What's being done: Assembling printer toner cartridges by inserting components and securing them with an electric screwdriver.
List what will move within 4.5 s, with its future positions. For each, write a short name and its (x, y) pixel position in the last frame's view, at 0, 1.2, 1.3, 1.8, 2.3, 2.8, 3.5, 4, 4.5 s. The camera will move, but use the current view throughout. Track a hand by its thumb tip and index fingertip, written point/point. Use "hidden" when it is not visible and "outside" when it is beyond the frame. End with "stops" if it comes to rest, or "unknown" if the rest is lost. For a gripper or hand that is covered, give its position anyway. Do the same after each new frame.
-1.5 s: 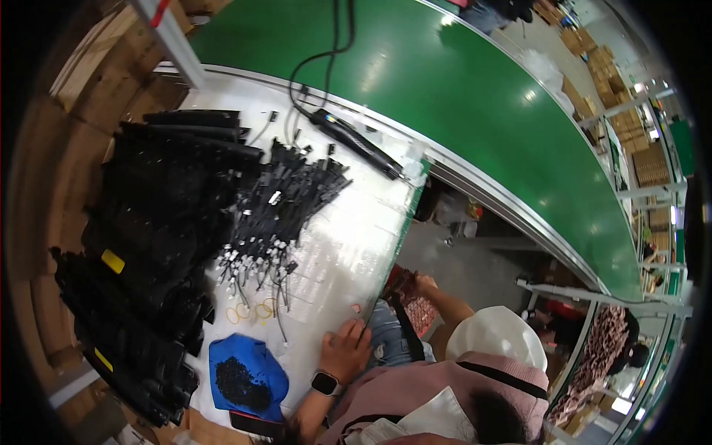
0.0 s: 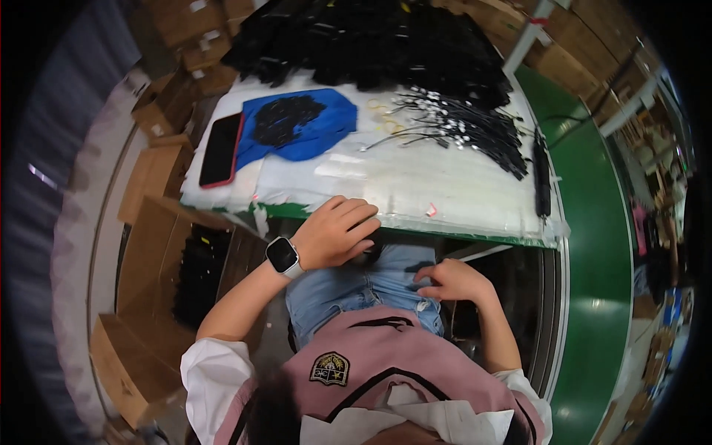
black plastic cartridge housing: hidden hidden hidden hidden hidden (395, 5) (398, 199) (414, 187) (408, 181)
black plastic cartridge housing: hidden hidden hidden hidden hidden outside (407, 173) (417, 213) (407, 203)
left hand: (366, 246)/(378, 224) (341, 272)/(339, 270) (345, 270)/(344, 268) (372, 274)/(373, 263) (320, 200)/(319, 197) (332, 129)/(333, 124) (321, 121)/(323, 119) (378, 229)/(381, 189) (332, 127)/(330, 122)
right hand: (423, 293)/(422, 282) (202, 337)/(189, 331) (239, 345)/(226, 335) outside outside outside (450, 156)/(448, 150) (462, 198)/(457, 181) (459, 199)/(452, 180)

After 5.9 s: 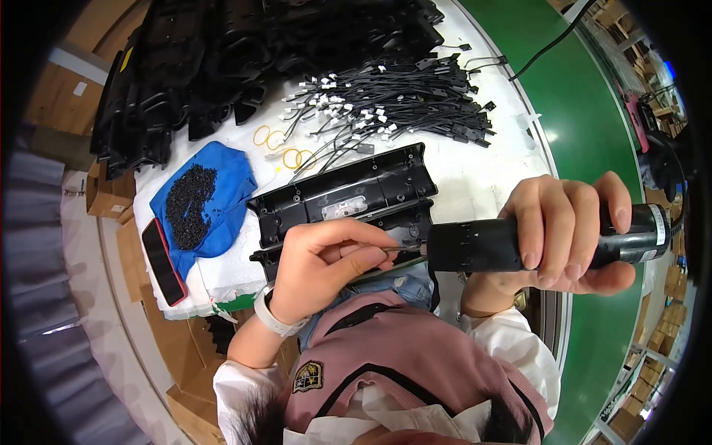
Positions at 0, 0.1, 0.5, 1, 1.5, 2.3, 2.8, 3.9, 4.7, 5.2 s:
black electric screwdriver: (545, 241) (544, 240) (546, 236) (585, 263) (586, 276) (554, 284) (492, 291) (342, 232) (391, 255) (417, 286)
black plastic cartridge housing: (339, 198) (339, 198) (339, 198) (339, 198) (339, 198) (339, 198) (339, 198) (375, 182) (342, 196) (342, 196)
black cable with white connector: hidden hidden hidden hidden (491, 59) (345, 175) hidden (283, 216) (299, 211) (311, 208)
left hand: (378, 257)/(390, 242) (375, 256)/(384, 239) (379, 256)/(386, 243) (481, 55)/(482, 51) (494, 35)/(493, 35) (328, 161)/(328, 153) (263, 163)/(283, 135) (351, 207)/(348, 207) (326, 204)/(331, 197) (189, 204)/(185, 210)
right hand: (624, 291)/(632, 213) (622, 287)/(625, 214) (604, 283)/(599, 212) (615, 296)/(611, 252) (604, 303)/(602, 268) (591, 319)/(583, 279) (570, 352)/(569, 294) (410, 322)/(393, 235) (407, 316)/(397, 239) (459, 349)/(459, 277)

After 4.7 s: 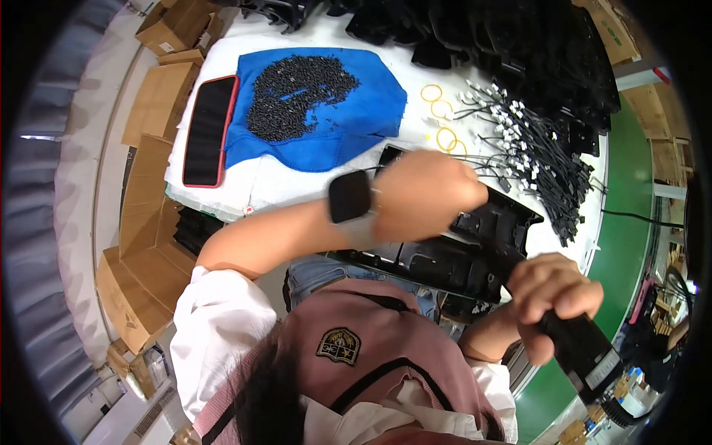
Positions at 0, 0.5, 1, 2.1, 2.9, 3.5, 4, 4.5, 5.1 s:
black electric screwdriver: (553, 317) (553, 345) (567, 331) (563, 311) (557, 308) (553, 310) (550, 313) (557, 310) (544, 300)
left hand: (450, 204)/(459, 201) (293, 90)/(285, 93) (416, 210)/(426, 203) (416, 233)/(434, 228) (423, 241)/(437, 235) (424, 239)/(437, 236) (426, 250)/(434, 243) (428, 215)/(436, 209) (432, 221)/(430, 214)
right hand: (527, 361)/(563, 309) (533, 395)/(567, 350) (586, 411)/(616, 363) (598, 384)/(620, 331) (603, 372)/(621, 322) (592, 378)/(613, 325) (566, 389)/(596, 329) (562, 377)/(593, 321) (528, 361)/(564, 293)

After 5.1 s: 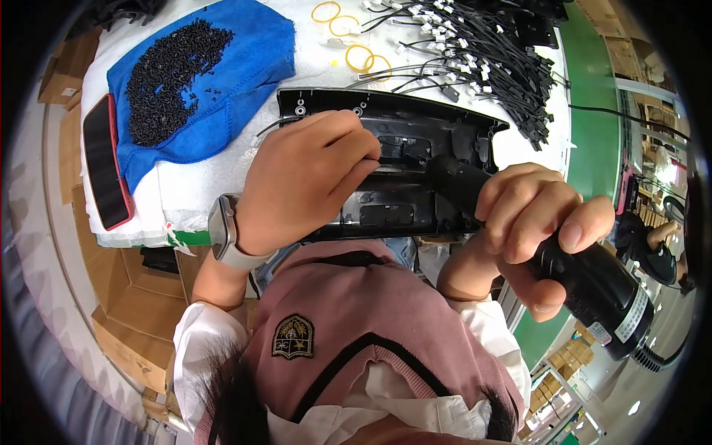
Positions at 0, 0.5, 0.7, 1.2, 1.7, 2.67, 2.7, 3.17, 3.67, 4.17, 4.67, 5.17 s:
black electric screwdriver: (545, 250) (535, 252) (543, 258) (570, 274) (576, 270) (571, 298) (570, 299) (567, 299) (556, 305) (539, 319) (501, 335) (493, 337)
black plastic cartridge housing: (384, 208) (384, 208) (384, 208) (384, 208) (384, 208) (384, 208) (384, 208) (384, 208) (384, 208) (384, 208) (410, 208) (407, 209)
black cable with white connector: hidden hidden hidden hidden hidden hidden hidden hidden hidden (266, 230) (273, 244) (270, 243)
left hand: (369, 163)/(363, 156) (361, 164)/(361, 155) (361, 164)/(360, 155) (404, 225)/(408, 214) (427, 241)/(431, 222) (591, 14)/(586, 12) (596, 2)/(592, 2) (608, 36)/(612, 36) unknown
right hand: (535, 333)/(572, 239) (485, 315)/(530, 240) (523, 333)/(556, 235) (614, 342)/(633, 298) (612, 323)/(626, 278) (582, 331)/(591, 299) (582, 331)/(591, 300) (578, 339)/(591, 300) (568, 355)/(587, 320) (548, 384)/(569, 351) (481, 396)/(504, 361) (472, 399)/(494, 360)

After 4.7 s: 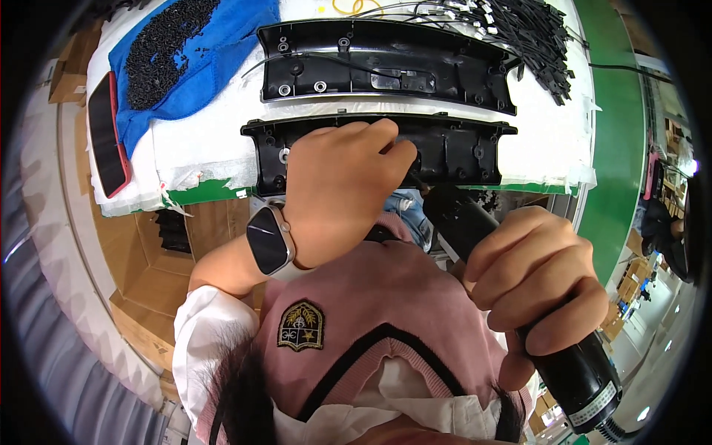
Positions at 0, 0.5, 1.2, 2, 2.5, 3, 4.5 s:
black electric screwdriver: (528, 306) (518, 307) (492, 332) (503, 322) (496, 317) (512, 318) (586, 275)
black plastic cartridge housing: (412, 150) (411, 151) (408, 149) (406, 145) (407, 146) (407, 141) (390, 147)
left hand: (395, 166)/(394, 162) (392, 165)/(394, 161) (390, 165)/(392, 164) (386, 169)/(388, 166) (389, 169)/(393, 166) (394, 167)/(392, 163) (359, 186)/(373, 178)
right hand: (498, 391)/(533, 342) (485, 394)/(519, 340) (438, 393)/(474, 340) (462, 404)/(489, 353) (456, 395)/(483, 340) (457, 374)/(489, 310) (619, 371)/(651, 310)

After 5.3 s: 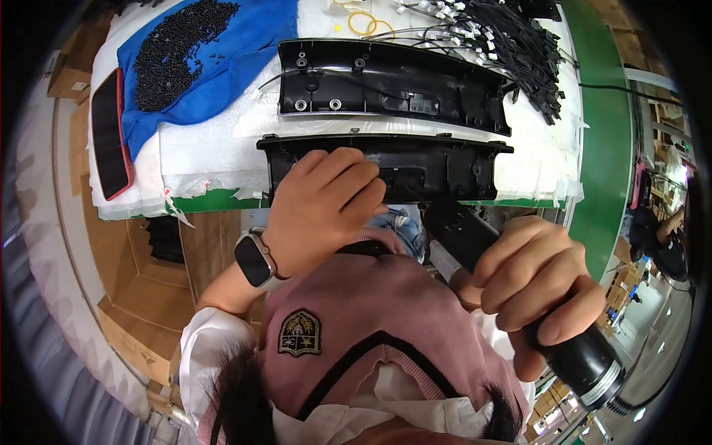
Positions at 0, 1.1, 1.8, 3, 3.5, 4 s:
black electric screwdriver: (528, 300) (515, 314) (593, 165) hidden hidden hidden
black plastic cartridge housing: (395, 86) (395, 86) (423, 77) (177, 269) (204, 260) (184, 272)
black plastic cartridge housing: (387, 168) (388, 165) (427, 91) (177, 268) (203, 258) (184, 269)
left hand: (376, 216)/(381, 187) (367, 216)/(369, 205) (367, 80)/(363, 30) (175, 274)/(177, 278) (234, 281)/(235, 283) (217, 287)/(215, 275)
right hand: (521, 382)/(550, 332) (480, 391)/(501, 336) (574, 148)/(590, 138) (178, 194)/(167, 179) (172, 189)/(173, 169) (169, 193)/(152, 189)

